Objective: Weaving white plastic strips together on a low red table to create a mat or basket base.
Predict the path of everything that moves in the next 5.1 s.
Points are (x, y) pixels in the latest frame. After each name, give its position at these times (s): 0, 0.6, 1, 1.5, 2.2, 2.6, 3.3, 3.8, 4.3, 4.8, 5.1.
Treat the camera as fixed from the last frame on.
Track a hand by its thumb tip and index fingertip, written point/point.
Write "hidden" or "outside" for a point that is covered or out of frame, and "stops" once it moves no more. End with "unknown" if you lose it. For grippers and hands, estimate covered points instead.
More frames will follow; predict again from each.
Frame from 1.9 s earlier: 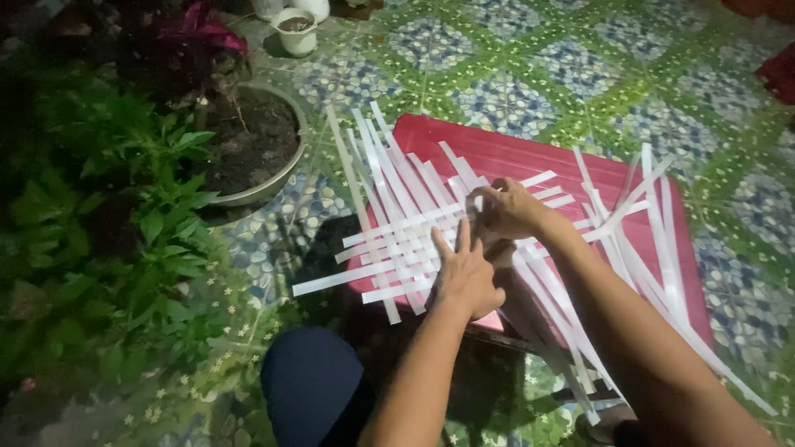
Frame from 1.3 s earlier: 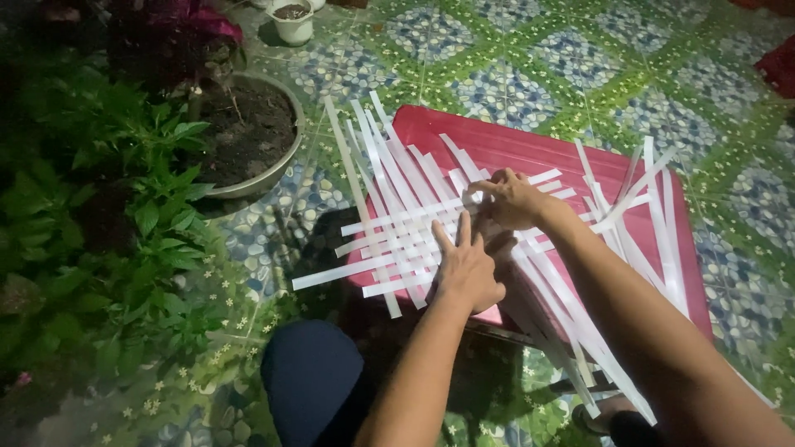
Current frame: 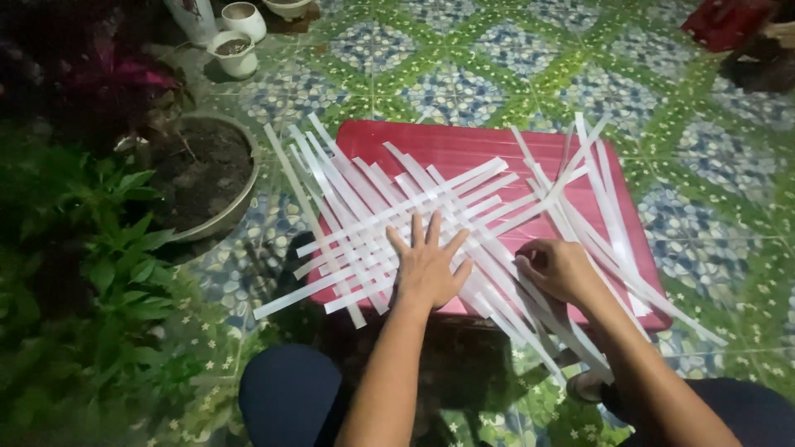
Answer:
long white plastic strip: (509, 268) (513, 265) (512, 264) (510, 253) (508, 252) (504, 252) (495, 257) (492, 256) (484, 256) stops
left hand: (471, 261)/(466, 232) (471, 259)/(466, 230) (471, 260)/(466, 230) (471, 260)/(466, 231) (470, 261)/(466, 231) (469, 262)/(464, 232) (454, 279)/(446, 263) (457, 273)/(449, 256) (459, 274)/(449, 258) (438, 281)/(433, 264) (431, 278)/(426, 262)
right hand: (519, 263)/(518, 254) (506, 252)/(511, 253) (506, 252)/(515, 253) (500, 243)/(516, 249) (501, 246)/(501, 239) (469, 231)/(477, 204) (443, 224)/(452, 216) (445, 226)/(452, 219) (446, 224)/(421, 181) (435, 224)/(406, 198) (435, 222)/(407, 201)

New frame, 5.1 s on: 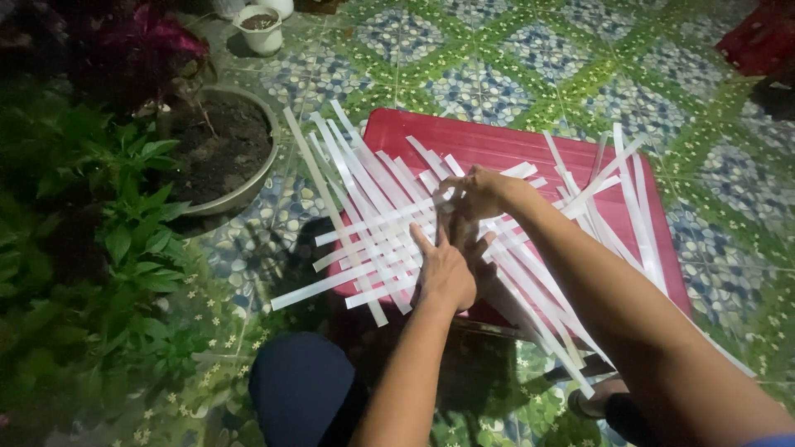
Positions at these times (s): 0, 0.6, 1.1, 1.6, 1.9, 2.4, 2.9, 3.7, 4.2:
left hand: (461, 276)/(454, 259) (502, 266)/(492, 239) (495, 266)/(491, 233) (494, 266)/(493, 231) (495, 266)/(491, 232) (487, 276)/(472, 255) (548, 297)/(535, 262) (543, 320)/(530, 306) (542, 334)/(525, 335)
right hand: (463, 219)/(435, 195) (456, 214)/(444, 191) (421, 220)/(411, 203) (428, 228)/(415, 203) (428, 228)/(420, 204) (493, 222)/(478, 199) (507, 250)/(493, 235) (496, 255)/(482, 236) (493, 267)/(474, 254)

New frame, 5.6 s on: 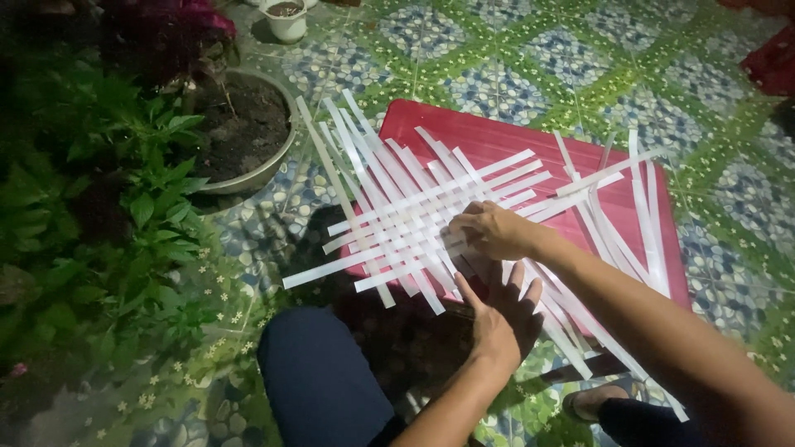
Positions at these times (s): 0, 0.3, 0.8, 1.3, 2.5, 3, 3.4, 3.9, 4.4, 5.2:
right hand: (468, 245)/(448, 232) (465, 249)/(454, 244) (469, 235)/(435, 226) (472, 238)/(435, 224) (471, 252)/(429, 218) (468, 254)/(430, 220) (463, 259)/(422, 215) (462, 253)/(435, 221) (468, 248)/(420, 209) (458, 260)/(420, 212)

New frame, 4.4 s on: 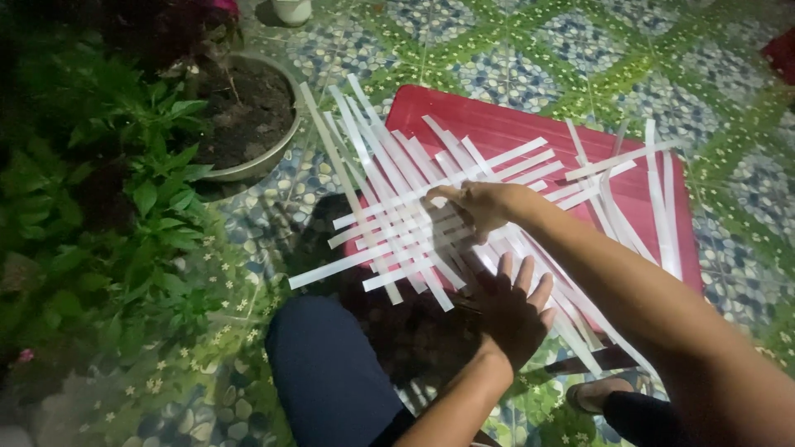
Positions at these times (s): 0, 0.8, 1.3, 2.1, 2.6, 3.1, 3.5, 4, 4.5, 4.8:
woven mat of white plastic strips: (439, 214) (439, 214) (439, 214) (439, 214) (439, 214) (439, 214) (445, 214) (458, 182) (463, 174) (468, 171)
left hand: (553, 308)/(549, 278) (555, 312)/(551, 275) (553, 312)/(549, 275) (555, 312)/(549, 272) (550, 309)/(547, 274) (636, 398)/(637, 352) (490, 389)/(490, 382) (409, 364)/(412, 359) (396, 362)/(403, 363) (409, 353)/(418, 338)
right hand: (480, 241)/(431, 200) (470, 253)/(431, 204) (476, 243)/(434, 186) (477, 243)/(432, 192) (484, 238)/(446, 180) (552, 255)/(554, 220) (503, 280)/(510, 231) (494, 238)/(501, 206) (502, 218)/(544, 186) (495, 228)/(545, 202)

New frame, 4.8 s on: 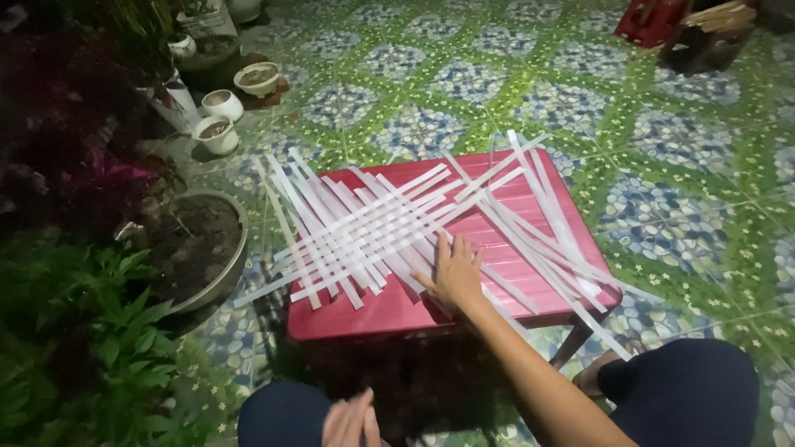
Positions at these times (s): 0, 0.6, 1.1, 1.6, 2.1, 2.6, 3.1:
left hand: (363, 409)/(369, 391) (405, 234)/(392, 204) (415, 244)/(411, 222) (411, 244)/(409, 222) (404, 255)/(408, 222) (405, 243)/(408, 222) (402, 253)/(400, 216)
right hand: (410, 269)/(444, 232) (422, 260)/(438, 238) (420, 266)/(434, 244) (426, 228)/(434, 211) (423, 235)/(427, 228) (420, 238)/(420, 217) (410, 271)/(423, 248)

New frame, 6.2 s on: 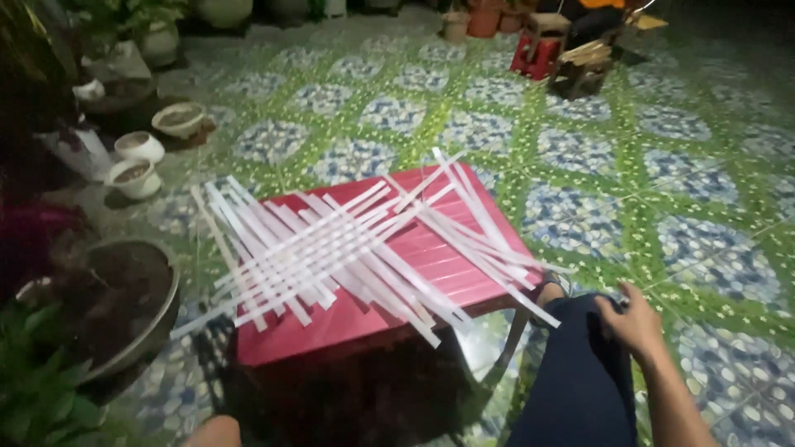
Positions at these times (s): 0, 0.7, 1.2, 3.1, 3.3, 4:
off-white plastic strip: (429, 181) (429, 181) (429, 181) (458, 188) (469, 204) (453, 253)
left hand: (246, 420)/(229, 439) (217, 416)/outside (231, 414)/outside (226, 436)/outside (210, 409)/(203, 418) (339, 240)/(344, 224)
right hand: (597, 301)/(621, 285) (482, 243)/(487, 216) (449, 262)/(477, 210) (457, 202)/(463, 194) (472, 222)/(468, 215) (490, 291)/(481, 287)

